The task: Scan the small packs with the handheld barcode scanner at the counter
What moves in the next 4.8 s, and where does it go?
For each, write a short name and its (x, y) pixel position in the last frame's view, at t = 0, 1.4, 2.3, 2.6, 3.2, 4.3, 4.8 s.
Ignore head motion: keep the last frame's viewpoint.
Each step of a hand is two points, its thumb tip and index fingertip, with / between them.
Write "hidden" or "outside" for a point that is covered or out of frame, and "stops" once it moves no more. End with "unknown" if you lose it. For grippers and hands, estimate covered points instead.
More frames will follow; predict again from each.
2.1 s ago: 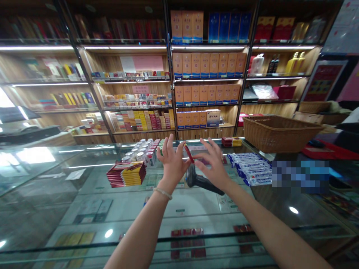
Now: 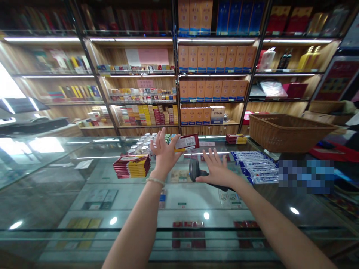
red and yellow flat pack: (186, 143) (181, 143) (182, 144) (183, 143) (183, 144) (201, 150) (201, 152)
black handheld barcode scanner: (204, 176) hidden (206, 156) (205, 156) (200, 170) (205, 176) (205, 176)
left hand: (182, 151)/(178, 137) (179, 152)/(174, 138) (180, 152)/(174, 138) (180, 153)/(174, 138) (180, 152)/(175, 139) (197, 160)/(193, 143) (197, 161)/(197, 144)

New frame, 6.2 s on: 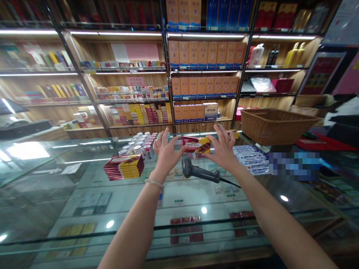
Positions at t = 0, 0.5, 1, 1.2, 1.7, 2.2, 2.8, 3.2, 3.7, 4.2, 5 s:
red and yellow flat pack: (196, 146) (195, 147) (176, 158) (162, 171) (125, 201) (119, 201) (116, 203) (115, 198) (116, 196) (119, 191) (119, 191)
left hand: (185, 146)/(180, 139) (185, 156)/(184, 139) (164, 168)/(165, 152) (150, 182)/(149, 166) (112, 214)/(115, 192) (107, 213)/(112, 193) (101, 213)/(104, 209) (101, 210)/(104, 203) (104, 209)/(105, 198) unknown
right hand: (202, 152)/(206, 139) (202, 153)/(206, 139) (185, 165)/(187, 148) (172, 178)/(173, 160) (138, 207)/(144, 186) (131, 208)/(137, 189) (131, 210)/(137, 203) (130, 209)/(135, 196) (129, 208)/(134, 193) (129, 208)/(133, 194) (128, 208)/(128, 185)

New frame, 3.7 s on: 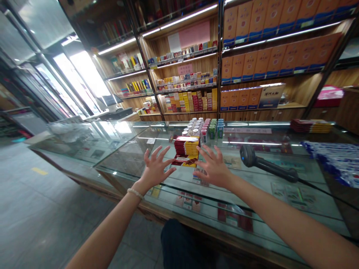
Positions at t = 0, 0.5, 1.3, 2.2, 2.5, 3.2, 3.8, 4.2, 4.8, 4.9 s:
right hand: (193, 173)/(194, 163) (193, 172)/(194, 163) (193, 173)/(191, 155) (199, 159)/(199, 140) (218, 150)/(217, 132) (288, 139)/(288, 122) (331, 133)/(332, 118) (342, 128)/(343, 116) (334, 123)/(335, 110) (332, 123)/(333, 111)

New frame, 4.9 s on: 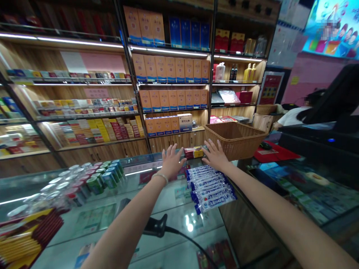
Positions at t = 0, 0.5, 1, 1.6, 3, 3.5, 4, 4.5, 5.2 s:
red and yellow flat pack: (194, 149) (194, 149) (193, 150) (193, 151) (141, 175) (136, 187) (139, 191) (141, 189) (130, 186)
left hand: (185, 159)/(183, 149) (188, 156)/(186, 147) (188, 157)/(188, 151) (186, 156)/(189, 155) (123, 190)/(131, 183) (115, 199)/(121, 192) (113, 202)/(120, 198) (121, 201)/(123, 185) (109, 202)/(110, 183)
right hand: (203, 159)/(202, 149) (202, 156)/(200, 147) (201, 155)/(198, 148) (202, 154)/(197, 151) (156, 180)/(152, 177) (150, 192)/(148, 186) (152, 198)/(156, 174) (152, 195)/(156, 177) (143, 190)/(145, 173)

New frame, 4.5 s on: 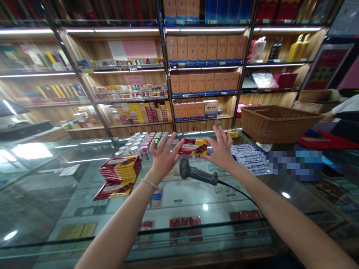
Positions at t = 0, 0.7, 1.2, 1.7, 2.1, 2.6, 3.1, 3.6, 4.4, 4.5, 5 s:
red and yellow flat pack: (193, 147) (184, 144) (185, 147) (182, 148) (195, 157) (193, 157) (190, 150) (189, 150) (171, 142) (171, 144) (172, 146)
left hand: (179, 154)/(183, 141) (171, 153)/(173, 139) (181, 155)/(182, 138) (180, 153)/(180, 139) (193, 162)/(193, 145) (193, 162)/(191, 144) (190, 161)/(179, 135) (185, 159)/(180, 139) (169, 152)/(165, 138) (168, 152)/(164, 139) (169, 154)/(166, 141)
right hand: (201, 154)/(204, 140) (194, 149)/(196, 136) (191, 153)/(192, 139) (193, 155)/(195, 133) (192, 159)/(189, 142) (193, 159)/(192, 142) (196, 157)/(198, 142) (198, 155)/(197, 141) (182, 165)/(189, 142) (181, 176)/(188, 150) (188, 180)/(192, 170)

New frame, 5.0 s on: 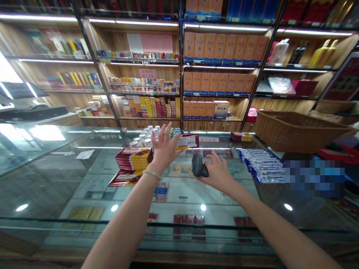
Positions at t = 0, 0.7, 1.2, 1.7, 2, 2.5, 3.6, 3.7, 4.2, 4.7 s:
black handheld barcode scanner: (205, 170) (210, 156) (208, 158) (208, 157) (213, 154) (207, 164) (212, 171) stops
red and yellow flat pack: (187, 141) (185, 140) (185, 140) (185, 140) (186, 140) (187, 141) (200, 145) stops
left hand: (182, 149)/(180, 136) (180, 148)/(178, 135) (180, 148)/(177, 135) (181, 148)/(178, 135) (182, 148)/(178, 135) (183, 148)/(179, 135) (195, 155)/(192, 138) (195, 156)/(192, 138) (197, 153)/(195, 135) (205, 150)/(198, 150)
right hand: (199, 177)/(203, 167) (207, 166)/(206, 156) (203, 169)/(203, 157) (204, 166)/(205, 156) (208, 162)/(211, 154) (203, 173)/(206, 162) (207, 155)/(208, 137) (207, 156)/(208, 137) (206, 155)/(208, 134) (203, 156)/(202, 141)

